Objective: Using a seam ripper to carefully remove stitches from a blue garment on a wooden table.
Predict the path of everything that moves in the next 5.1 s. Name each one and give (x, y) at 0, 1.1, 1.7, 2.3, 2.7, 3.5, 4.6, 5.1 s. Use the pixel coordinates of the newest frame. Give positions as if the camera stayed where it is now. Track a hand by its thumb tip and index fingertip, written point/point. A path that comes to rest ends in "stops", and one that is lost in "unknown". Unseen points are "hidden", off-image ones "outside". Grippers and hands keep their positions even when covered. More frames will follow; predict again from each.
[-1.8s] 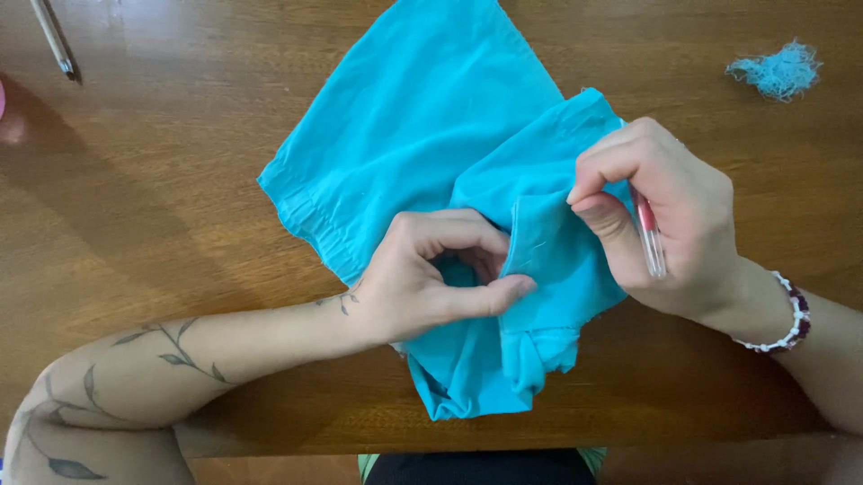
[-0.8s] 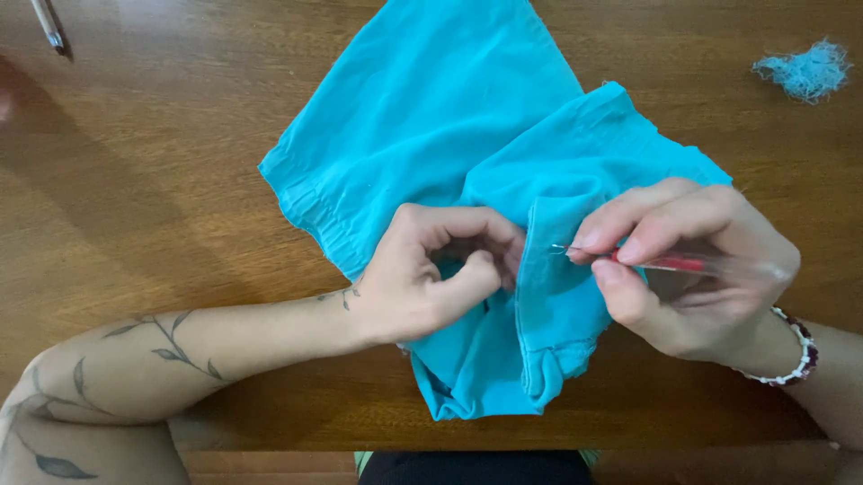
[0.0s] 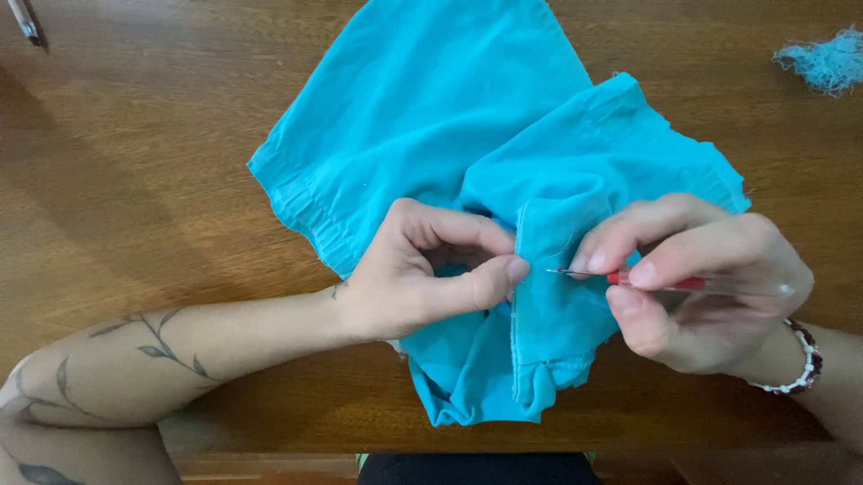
red and clear seam ripper: (667, 282) (655, 276) (656, 279) (652, 285) (652, 284) (640, 266) (716, 269) (691, 295)
left hand: (526, 270)/(510, 294) (525, 271)/(513, 288) (527, 278)/(500, 266) (521, 278)/(504, 279) (521, 277)/(513, 277) (522, 277)/(518, 277) stops
right hand: (610, 287)/(645, 274) (603, 282)/(636, 269) (598, 286)/(643, 266) (586, 297)/(653, 272) (586, 291)/(654, 271) (581, 280)/(641, 258) (649, 251)/(616, 257) (621, 292)/(630, 287)

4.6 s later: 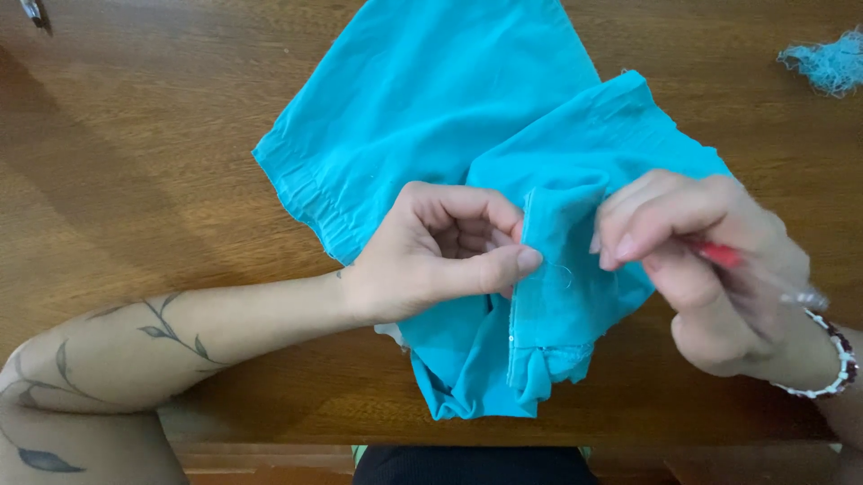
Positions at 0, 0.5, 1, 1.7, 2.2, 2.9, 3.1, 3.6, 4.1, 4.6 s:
red and clear seam ripper: (728, 260) (702, 285) (677, 298) (659, 290) (647, 268) (662, 238) (619, 246) (661, 269) (649, 238) hidden
left hand: (531, 267)/(524, 258) (532, 269)/(529, 261) (532, 272)/(528, 266) (529, 269)/(535, 260) (530, 275)/(534, 270) (527, 254)/(525, 246) (525, 258)/(530, 250) (537, 274)/(534, 250) (545, 282)/(531, 261) (548, 293)/(526, 264)
right hand: (660, 242)/(626, 248) (630, 282)/(640, 277) (579, 287)/(615, 290) (583, 303)/(612, 290) (588, 296)/(620, 271) (605, 261)/(631, 236) (555, 272)/(567, 246) (550, 304)/(568, 277) (578, 275)/(572, 272) (618, 270)/(604, 267)

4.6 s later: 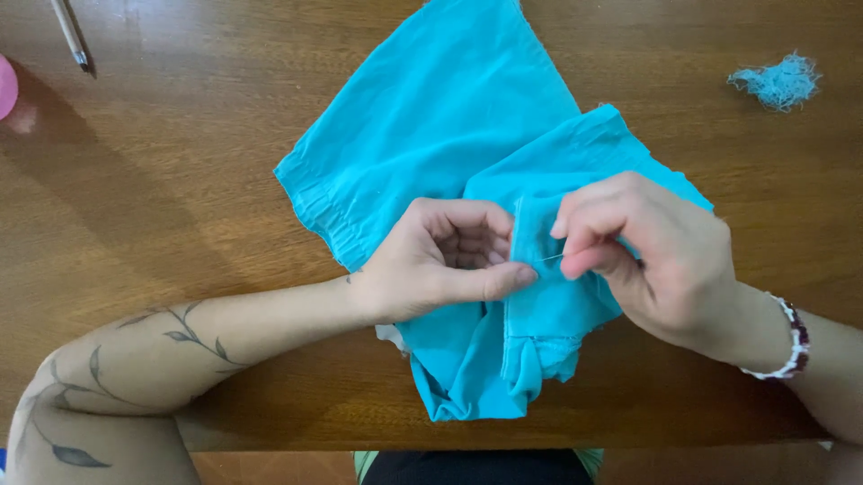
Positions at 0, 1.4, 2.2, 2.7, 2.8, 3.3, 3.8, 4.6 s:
turquoise blue garment: (475, 193) (479, 197) (515, 198) (532, 210) (533, 213) (514, 241) (480, 236) (487, 217)
left hand: (526, 283)/(507, 259) (534, 312)/(503, 307) (553, 289)/(509, 295) (565, 295)/(534, 297) (564, 298)/(536, 299) (547, 285)/(530, 283) (501, 235)/(523, 234) (518, 308)/(564, 244)
right hand: (580, 257)/(573, 258) (556, 269)/(560, 295) (784, 35)/(785, 55) outside/(825, 71) outside/(843, 65) (705, 231)/(758, 234) (572, 323)/(588, 237) (673, 220)/(658, 196)

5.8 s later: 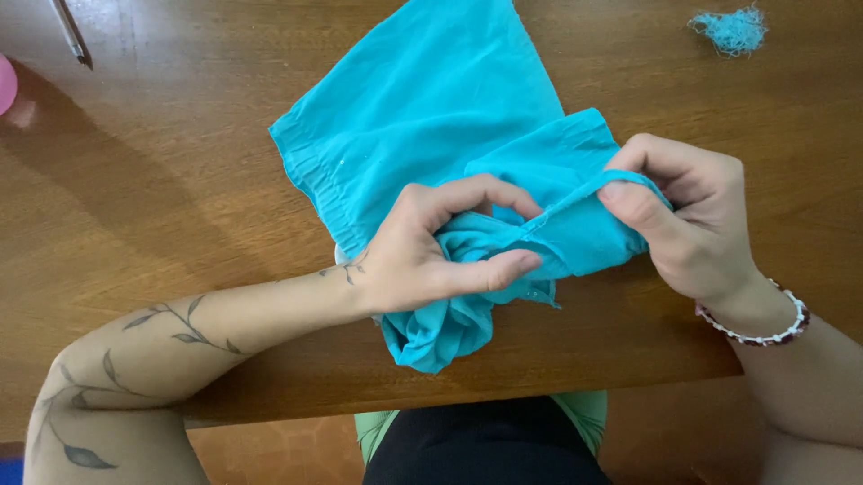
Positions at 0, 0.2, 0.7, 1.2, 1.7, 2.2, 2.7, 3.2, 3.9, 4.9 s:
turquoise blue garment: (458, 172) (455, 167) (458, 165) (454, 169) (455, 172) (455, 174) (455, 180) (458, 190) (461, 186) (448, 185)
red and clear seam ripper: hidden hidden (660, 204) (654, 213) hidden hidden hidden (662, 194) (676, 186) (595, 258)
left hand: (531, 265)/(535, 222) (550, 274)/(532, 204) (540, 220)/(548, 218) (518, 202)/(501, 234) (501, 188)/(511, 223) (526, 226)/(539, 203) (512, 186)/(512, 196) (482, 169)/(488, 196) (454, 128)/(455, 156) (523, 202)/(540, 191)
right hand: (606, 184)/(610, 214) (587, 199)/(608, 233) (600, 193)/(595, 228) (598, 195)/(594, 238) (609, 181)/(598, 226) (612, 183)/(595, 224) (611, 170)/(611, 218) (598, 181)/(597, 215) (607, 177)/(601, 208) (516, 201)/(528, 175)

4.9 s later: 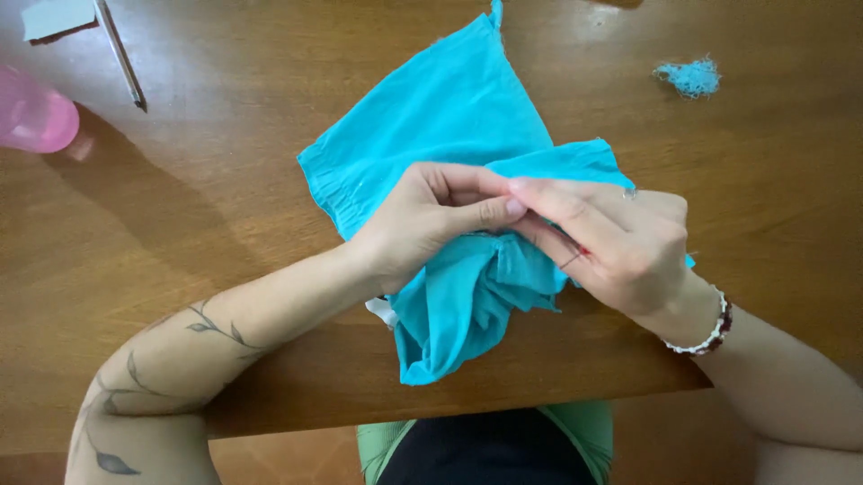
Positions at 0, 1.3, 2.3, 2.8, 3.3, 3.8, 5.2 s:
turquoise blue garment: (456, 195) (485, 177) (430, 215) (440, 208) (443, 193) (447, 190) (465, 201)
red and clear seam ripper: (577, 252) hidden (661, 252) (656, 238) (658, 227) (632, 248) (571, 285)
left hand: (517, 207)/(530, 200) (529, 249)/(514, 233) (528, 287)/(514, 276) (518, 244)/(529, 254) (516, 260)/(525, 243) (532, 280)/(537, 266) (517, 315)/(475, 270)
right hand: (511, 208)/(520, 185) (757, 71)/(766, 21) (598, 258)/(581, 251) (582, 252)/(574, 261) (583, 263)/(582, 260) (575, 267)/(563, 271) (539, 292)/(533, 310)

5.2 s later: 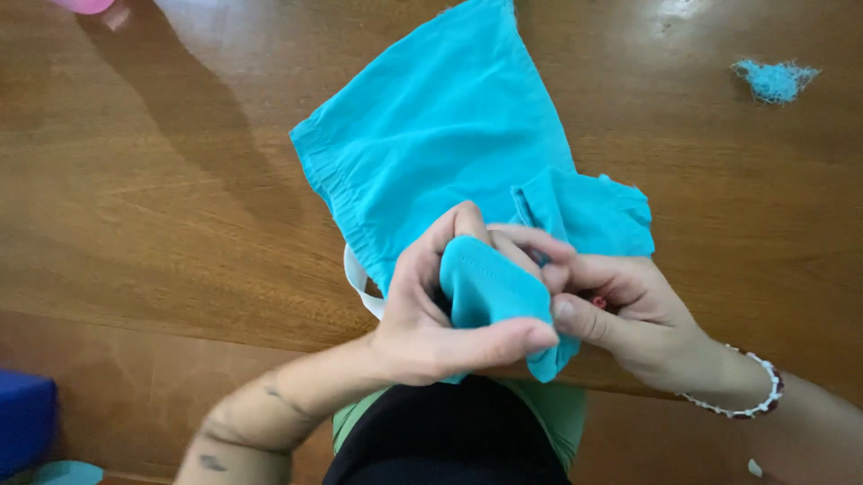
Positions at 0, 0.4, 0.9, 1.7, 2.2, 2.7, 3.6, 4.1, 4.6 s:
red and clear seam ripper: (597, 302) (610, 287) (588, 272) (592, 258) (587, 257) (586, 259) hidden hidden hidden
left hand: (543, 341)/(489, 280) (513, 301)/(471, 265) (528, 297)/(481, 269) (526, 292)/(486, 265) (526, 292)/(482, 268) (525, 294)/(485, 267) (533, 301)/(490, 271) (538, 297)/(493, 266) (541, 303)/(498, 271)
right hand: (559, 308)/(549, 328) (554, 329)/(546, 279) (588, 271)/(572, 259) (594, 248)/(569, 267) (579, 254)/(565, 268) (573, 254)/(564, 268) (561, 264)/(552, 275) (559, 267)/(556, 281) (625, 232)/(627, 242)

